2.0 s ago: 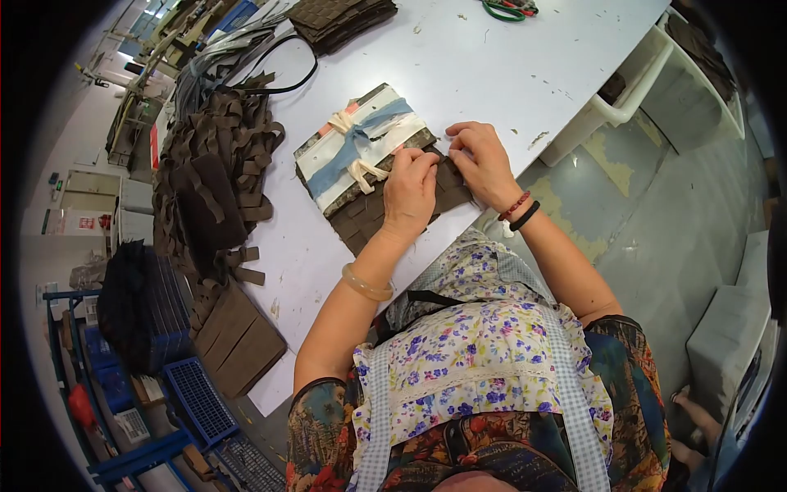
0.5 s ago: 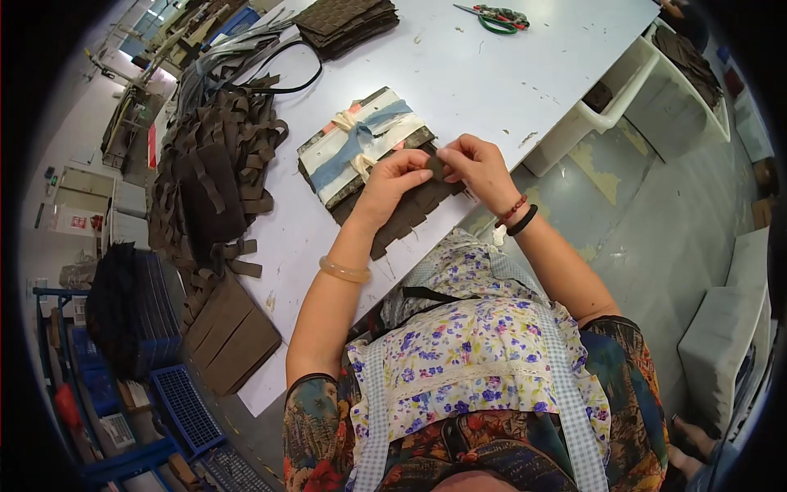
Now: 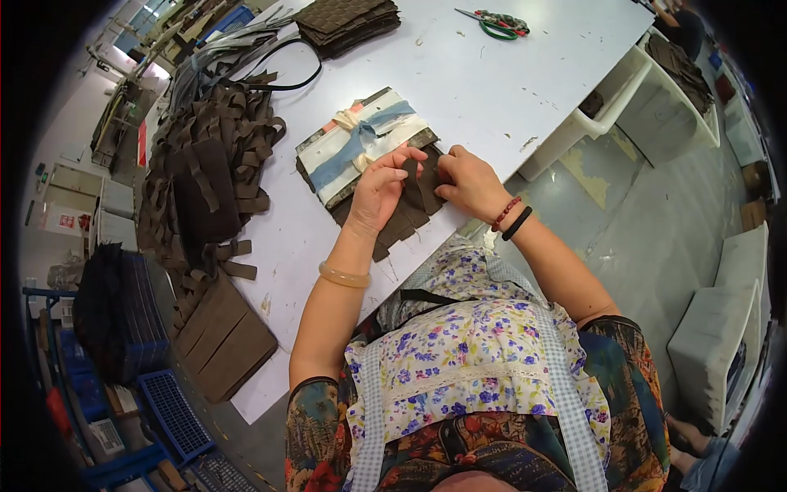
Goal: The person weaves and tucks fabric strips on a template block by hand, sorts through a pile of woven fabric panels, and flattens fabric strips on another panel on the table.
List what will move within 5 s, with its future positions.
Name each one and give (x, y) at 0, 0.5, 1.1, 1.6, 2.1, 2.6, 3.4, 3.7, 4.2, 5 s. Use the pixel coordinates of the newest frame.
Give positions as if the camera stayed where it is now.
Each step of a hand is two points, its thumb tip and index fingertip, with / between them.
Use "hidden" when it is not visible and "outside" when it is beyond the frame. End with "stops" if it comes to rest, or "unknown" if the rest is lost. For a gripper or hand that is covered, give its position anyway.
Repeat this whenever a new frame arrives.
brown woven fabric panel: (391, 197) (401, 197) (413, 202) (408, 224) (403, 229) (404, 216) (423, 198) (418, 192) (406, 187) (417, 177)
left hand: (398, 172)/(413, 167) (414, 166)/(425, 168) (427, 164)/(434, 162) (411, 190)/(430, 181) (413, 195)/(429, 187) (424, 178)/(428, 176) (431, 170)/(439, 159) (443, 175)/(444, 166) (458, 171)/(456, 168) (483, 225)/(453, 186)
right hand: (439, 190)/(448, 178) (450, 187)/(456, 176) (456, 184)/(455, 176) (454, 205)/(461, 192) (455, 208)/(452, 196) (463, 195)/(464, 193) (467, 180)/(468, 175) (480, 170)/(479, 168) (466, 173)/(467, 172) (463, 175)/(464, 175)

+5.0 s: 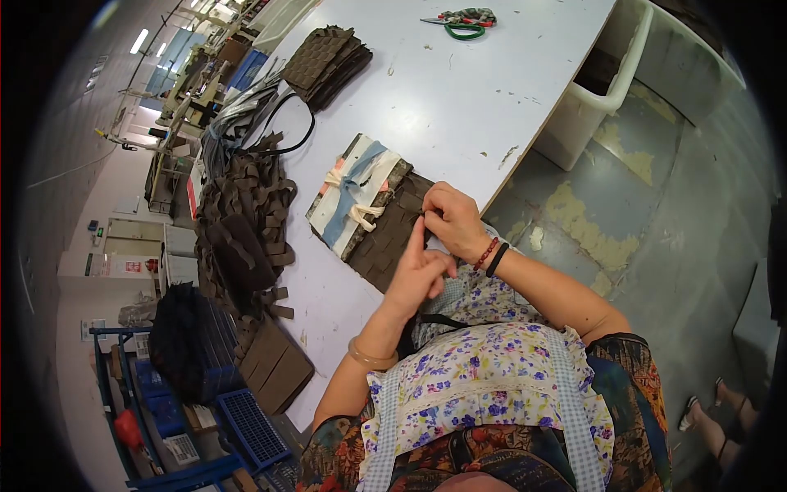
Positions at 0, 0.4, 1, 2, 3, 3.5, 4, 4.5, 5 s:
left hand: (447, 256)/(428, 220) (412, 235)/(428, 210) (418, 235)/(426, 203) (418, 232)/(426, 204) (430, 233)/(427, 205) (423, 240)/(423, 209) (427, 235)/(428, 211) (413, 226)/(402, 204) (426, 231)/(405, 209)
right hand: (430, 211)/(431, 210) (427, 209)/(430, 208) (439, 200)/(432, 201) (437, 196)/(435, 200) (431, 200)/(431, 202) (431, 202)/(431, 203) (430, 205)/(433, 207) (435, 206)/(440, 204) (447, 190)/(443, 184)

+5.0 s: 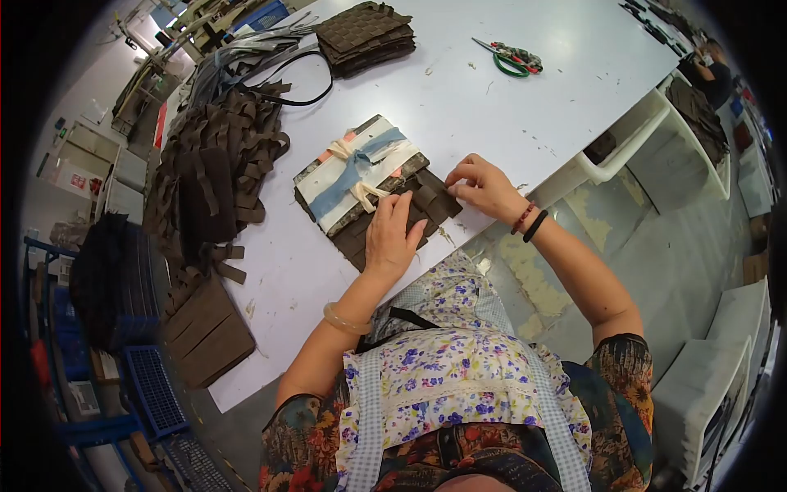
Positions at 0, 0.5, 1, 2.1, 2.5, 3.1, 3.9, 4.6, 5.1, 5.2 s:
brown woven fabric panel: (382, 209) (381, 212) (380, 212) (394, 208) (383, 211) (372, 225) (372, 228) (364, 235) stops
left hand: (422, 224)/(409, 195) (422, 223)/(409, 195) (422, 207)/(417, 191) (427, 216)/(435, 203) (417, 233)/(434, 209) (402, 250)/(418, 230) (387, 297)/(367, 252) (352, 322)/(321, 294) (391, 301)/(361, 266) (392, 296)/(364, 264)
right hand: (456, 192)/(453, 185) (445, 200)/(454, 192) (456, 201)/(456, 191) (459, 205)/(449, 194) (466, 201)/(462, 184) (406, 248)/(402, 219) (416, 262)/(422, 210) (419, 262)/(424, 217) stops

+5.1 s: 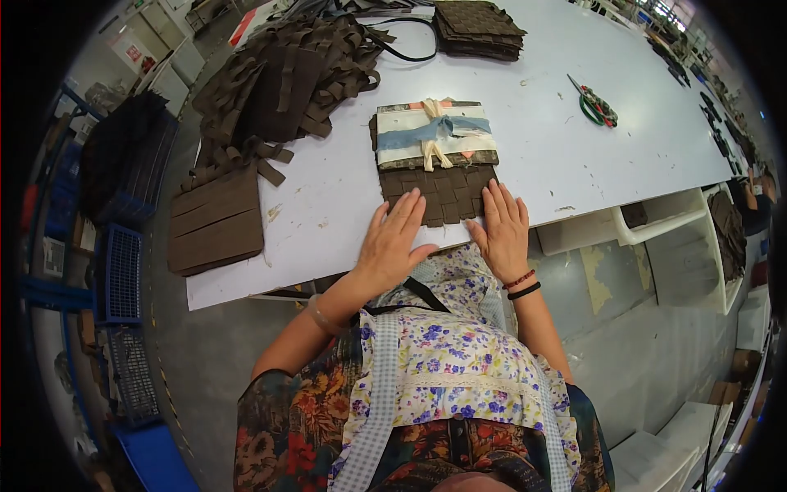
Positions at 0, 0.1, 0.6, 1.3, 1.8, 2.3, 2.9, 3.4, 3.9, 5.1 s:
brown woven fabric panel: (438, 176) (438, 176) (438, 176) (438, 176) (438, 176) (438, 176) (438, 176) (438, 176) (439, 175) (451, 187)
left hand: (433, 247)/(421, 203) (434, 244)/(423, 204) (446, 241)/(438, 199) (438, 241)/(430, 199) (433, 248)/(426, 213) (391, 225)/(391, 202) (386, 224)/(387, 205) (388, 213)/(389, 200) (434, 138)/(429, 112) (422, 96)/(433, 88)

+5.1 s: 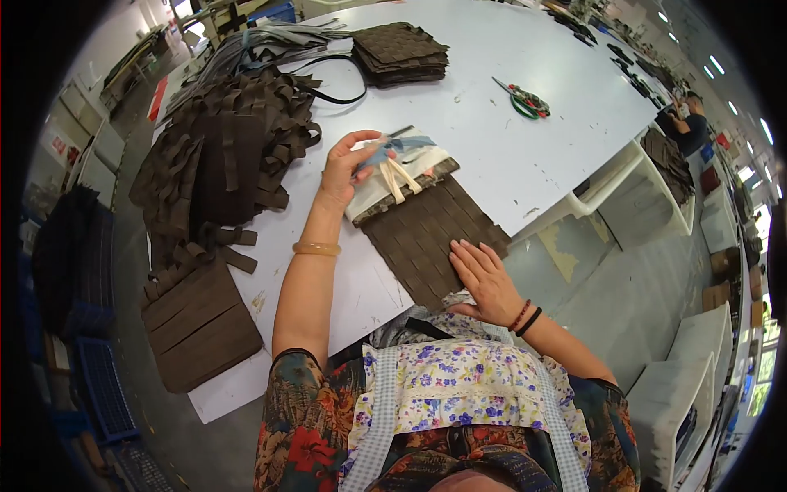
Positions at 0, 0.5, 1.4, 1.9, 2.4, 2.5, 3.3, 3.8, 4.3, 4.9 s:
brown woven fabric panel: (427, 234) (442, 228) outside (399, 53) stops
cloth-wrapped template block: (397, 172) (371, 166) (364, 171) (366, 184) (362, 184) stops
bunch of dark brown fabric panels: (226, 166) (226, 166) (226, 166) (226, 166) (226, 166) (226, 166) (210, 174) (199, 147) (206, 141) (206, 153)
left hand: (374, 148)/(381, 136) (355, 143)/(360, 137) (370, 163)/(369, 158) (371, 176)/(369, 172) (368, 174)/(365, 171) (366, 173)/(362, 168) (257, 179)/(223, 163) (214, 155)/(195, 151) (215, 154)/(195, 150) (228, 168)/(204, 154)
right hand: (455, 296)/(454, 254) (474, 276)/(462, 254) (499, 25)/(486, 2) (420, 75)/(409, 63) (461, 163)/(464, 144) (460, 165)/(464, 147) (450, 158)/(457, 143) (457, 156)/(465, 141) (460, 155)/(468, 141) (464, 155)/(471, 141)

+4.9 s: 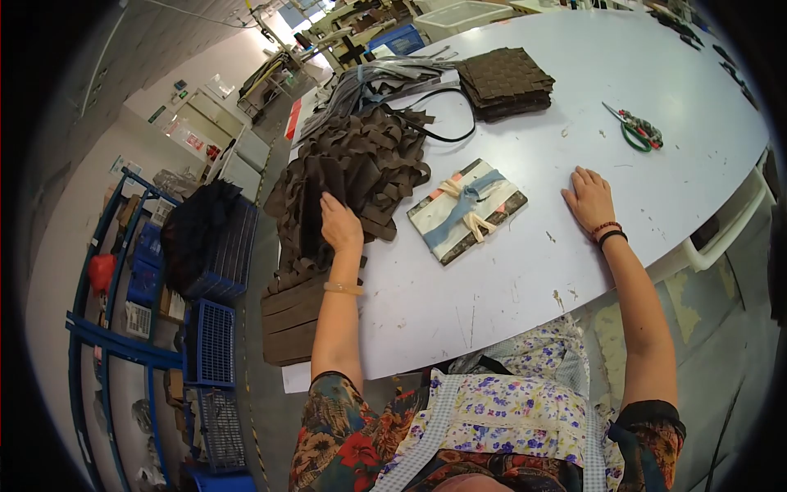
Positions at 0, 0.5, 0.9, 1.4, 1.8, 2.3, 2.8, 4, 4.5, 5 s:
bunch of dark brown fabric panels: (326, 191) (322, 174) (319, 183) (318, 206) (316, 214) (324, 215) (326, 220) (349, 202) (342, 198) (317, 206)
brown slit panel with loose strips: hidden hidden hidden hidden (380, 192) (379, 196) (381, 194) (474, 294) stops
left hand: (348, 202)/(325, 190) (316, 199)/(300, 195) (323, 205)/(305, 202) (342, 219)/(322, 215) (339, 228)/(317, 222) (349, 236)/(321, 228) (348, 240)/(320, 233) (376, 222)/(349, 209) (372, 225)/(340, 209) (341, 221)/(319, 213)
right hand: (567, 192)/(575, 176) (580, 192)/(588, 177) (579, 193)/(588, 176) (573, 193)/(581, 180) (403, 176)/(405, 167) (372, 168)/(370, 159) (365, 167)/(368, 165) (554, 283)/(555, 271) (562, 323)/(552, 334) (532, 333)/(524, 347)

